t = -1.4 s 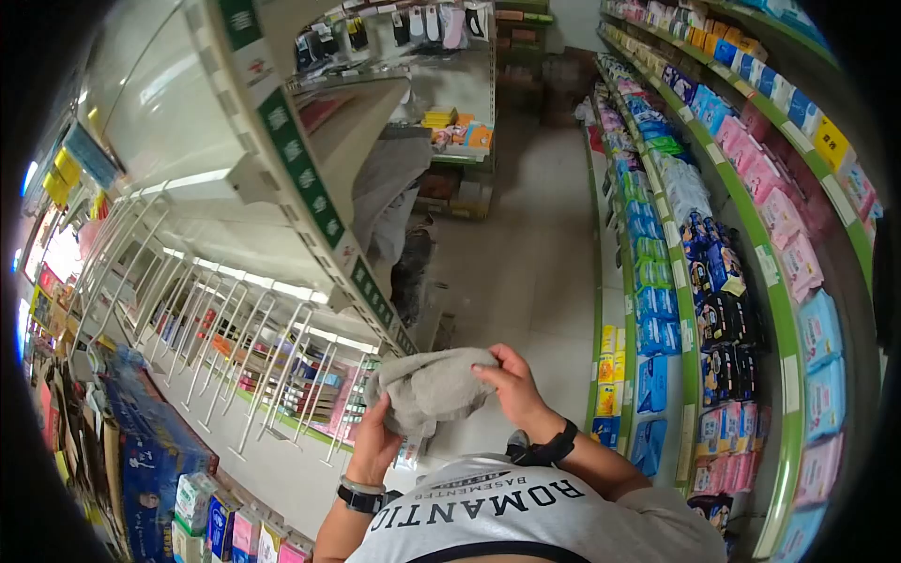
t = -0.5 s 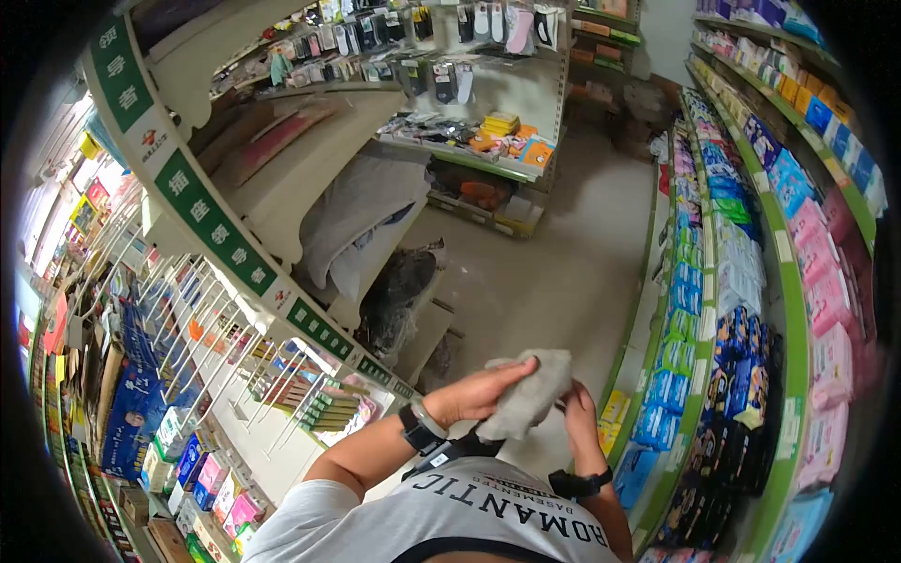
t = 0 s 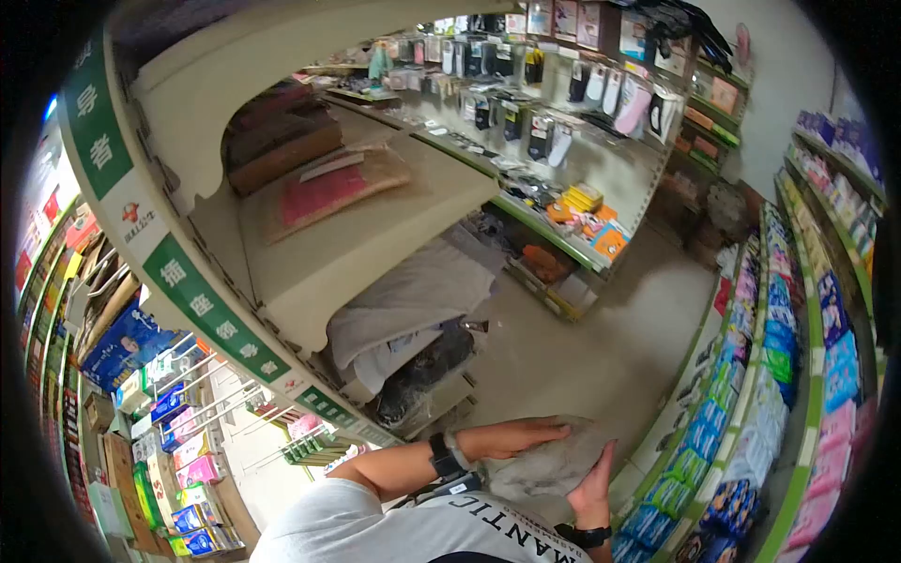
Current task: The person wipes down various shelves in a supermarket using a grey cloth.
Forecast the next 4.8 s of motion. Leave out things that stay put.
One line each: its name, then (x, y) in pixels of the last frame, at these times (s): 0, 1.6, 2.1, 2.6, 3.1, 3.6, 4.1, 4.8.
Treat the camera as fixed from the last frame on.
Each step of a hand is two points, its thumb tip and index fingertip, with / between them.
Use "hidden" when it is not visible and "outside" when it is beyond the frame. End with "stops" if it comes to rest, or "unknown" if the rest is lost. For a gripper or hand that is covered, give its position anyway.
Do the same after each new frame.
grey cloth: (546, 459) outside hidden hidden hidden hidden hidden hidden
left hand: (565, 436)/(577, 422) outside unknown
right hand: (604, 437)/(578, 424) outside outside (158, 559)/(165, 562) (198, 537)/(199, 531) (184, 532)/(189, 531) (132, 551)/(135, 550) unknown

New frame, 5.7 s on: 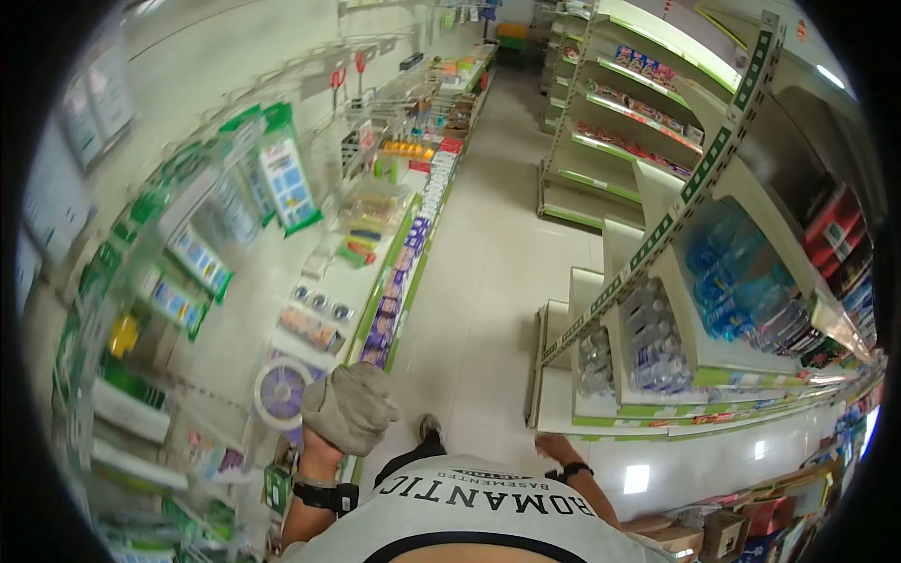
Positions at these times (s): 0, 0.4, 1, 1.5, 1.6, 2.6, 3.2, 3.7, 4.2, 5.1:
grey cloth: (405, 394) (449, 243) (454, 179) (464, 122) (475, 111) hidden hidden hidden (532, 66) (511, 66)
right hand: (537, 452)/(539, 459) (560, 446)/(558, 455) (546, 240)/(543, 247) (562, 244)/(564, 251) (563, 226)/(564, 234) (546, 153)/(547, 158) (541, 157)/(538, 159) (541, 141)/(545, 142) (502, 160)/(500, 163) (520, 136)/(521, 140)

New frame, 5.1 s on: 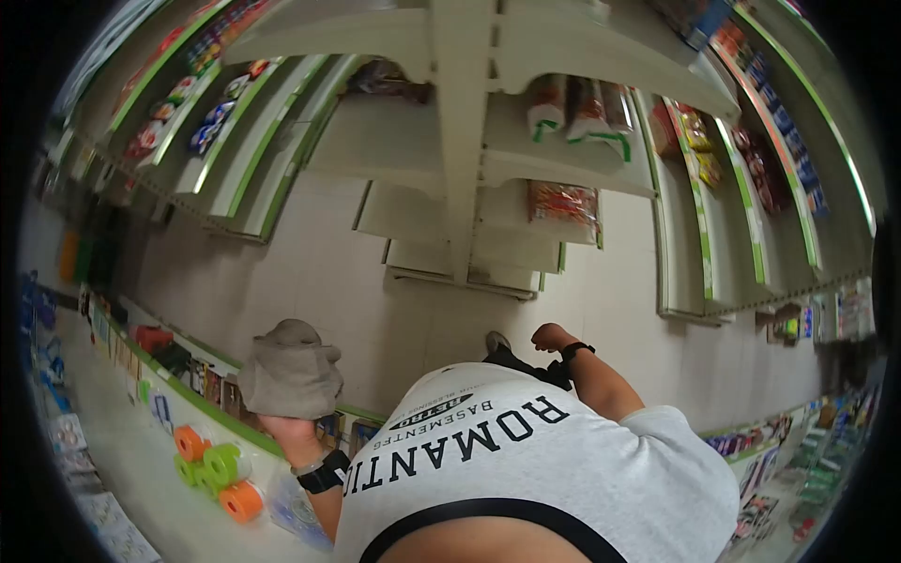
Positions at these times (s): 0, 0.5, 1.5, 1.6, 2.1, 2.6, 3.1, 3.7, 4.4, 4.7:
grey cloth: (291, 370) (325, 299) (364, 127) (360, 122) (366, 126) (419, 137) (413, 140) (410, 140) stops
left hand: (250, 376)/(267, 348) (332, 310)/(348, 289) (293, 183)/(292, 170) (305, 167)/(303, 152) (332, 155)/(332, 127) (333, 155)/(330, 130) stops
right hand: (534, 350)/(538, 347) (352, 278)/(338, 300) (347, 143)/(361, 116) (344, 141)/(356, 113) (346, 125)/(363, 105) (398, 143)/(417, 120) (390, 154)/(402, 130) (398, 143)/(416, 120) (384, 168)/(400, 139) (401, 175)/(395, 147)

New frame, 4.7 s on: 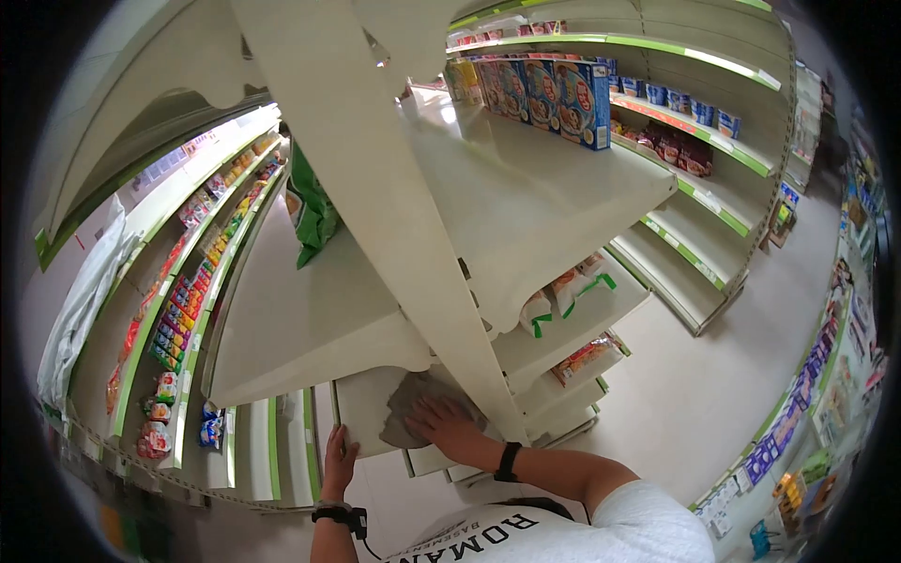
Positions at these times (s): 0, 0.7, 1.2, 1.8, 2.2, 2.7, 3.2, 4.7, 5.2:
grey cloth: (424, 408) (380, 417) (359, 415) (359, 431) (265, 480) (222, 495) (186, 461) (174, 447) (176, 447)
left hand: (355, 443)/(343, 424) (349, 441)/(343, 423) (334, 433)/(326, 420) (327, 461)/(315, 440) (241, 498)/(230, 484) (216, 523)/(207, 514) (176, 485)/(172, 481) (152, 451)/(155, 453) (153, 452)/(151, 452)
right hand: (433, 435)/(411, 416) (378, 441)/(365, 422) (350, 432)/(338, 414) (371, 438)/(353, 431) (255, 467)/(250, 457) (213, 485)/(212, 482) (170, 447)/(176, 451) (164, 441)/(164, 433) (166, 441)/(167, 433)

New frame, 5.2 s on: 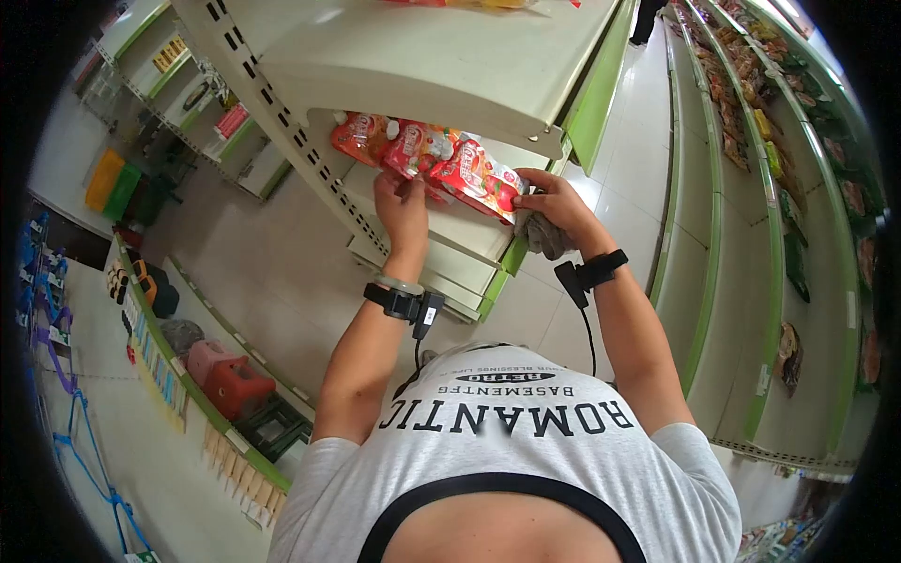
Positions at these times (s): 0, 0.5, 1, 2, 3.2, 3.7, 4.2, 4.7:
grey cloth: (543, 231) (544, 235) (559, 275) (561, 269) (425, 229) (451, 230) (376, 171) (398, 207)
left hand: (416, 171)/(400, 165) (409, 169)/(380, 160) (436, 117)/(426, 116) (415, 141)/(405, 113) (431, 262)/(438, 224) (397, 252)/(414, 214) (340, 198)/(342, 175) (389, 218)/(393, 189)
right hand: (516, 196)/(513, 173) (514, 200)/(517, 172) (554, 243)/(559, 221) (618, 240)/(598, 233) (492, 286)/(500, 262) (490, 277)/(492, 241) (492, 286)/(489, 252) (493, 283)/(497, 263)

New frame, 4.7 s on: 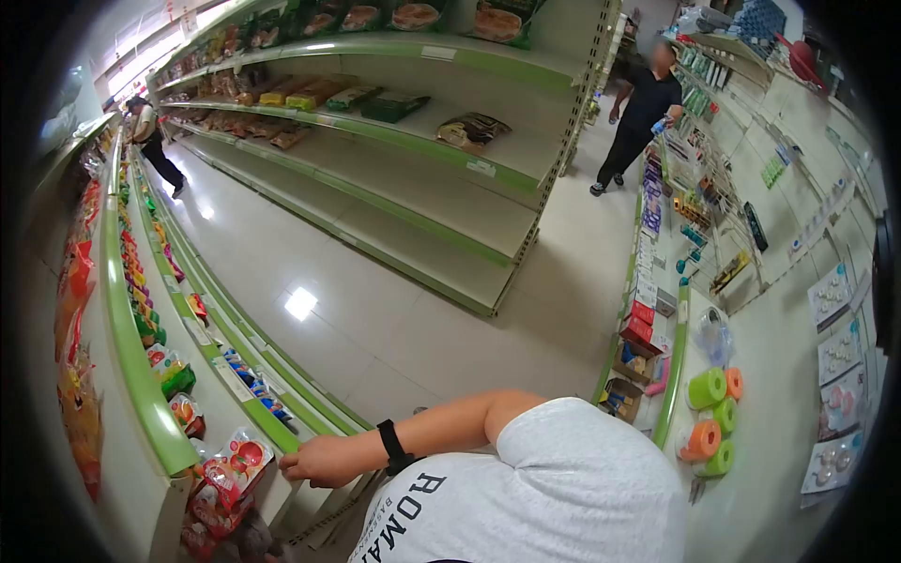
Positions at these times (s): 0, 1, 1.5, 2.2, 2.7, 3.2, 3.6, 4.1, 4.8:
grey cloth: (255, 536) (256, 527) (257, 540) (258, 555) (255, 542) (242, 537) (244, 540) (252, 540) (263, 542)
clear water bottle with blue label: (662, 125) (662, 125) (662, 125) (662, 125) (563, 415) (434, 557) outside (264, 316) (103, 335)
right hand: (317, 482)/(300, 475) (313, 457)/(295, 454) (381, 467)/(373, 460) (603, 336)/(618, 320) (548, 370)/(553, 363) (440, 471)/(435, 442) (362, 545)/(336, 491) outside/(153, 540) (111, 503)/(88, 451)

